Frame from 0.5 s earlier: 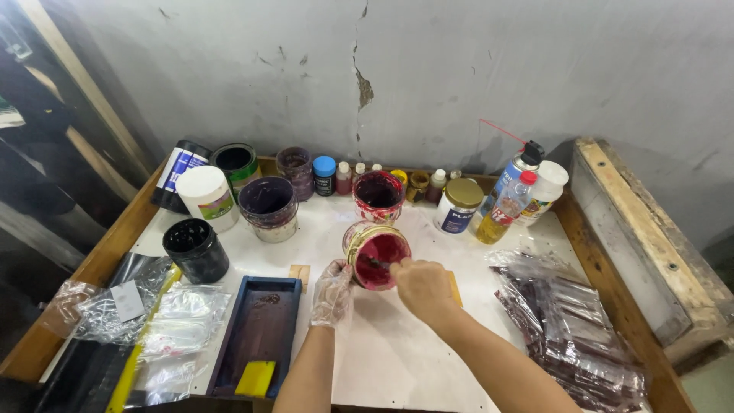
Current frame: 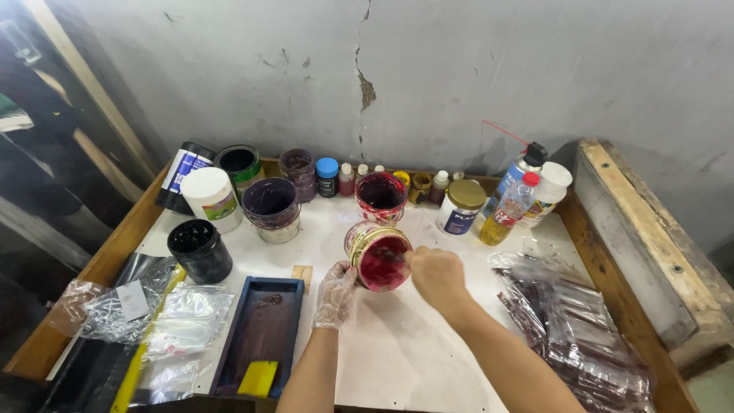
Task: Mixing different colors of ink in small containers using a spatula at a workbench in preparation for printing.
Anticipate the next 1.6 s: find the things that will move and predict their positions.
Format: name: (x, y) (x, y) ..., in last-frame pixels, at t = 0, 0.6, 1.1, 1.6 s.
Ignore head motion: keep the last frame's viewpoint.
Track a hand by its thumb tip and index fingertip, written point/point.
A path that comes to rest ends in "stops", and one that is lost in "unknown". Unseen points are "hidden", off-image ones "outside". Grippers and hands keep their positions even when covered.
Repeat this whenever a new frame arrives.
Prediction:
small bucket of red ink: (378, 256) (351, 231) stops
green-handled spatula: (397, 257) (375, 232) stops
left hand: (354, 266)/(357, 269) (337, 238)/(336, 242) (316, 257)/(328, 260) (305, 277)/(326, 276)
right hand: (421, 261)/(416, 272) (458, 233)/(444, 219) (461, 241)/(430, 238) (372, 311)/(367, 293)

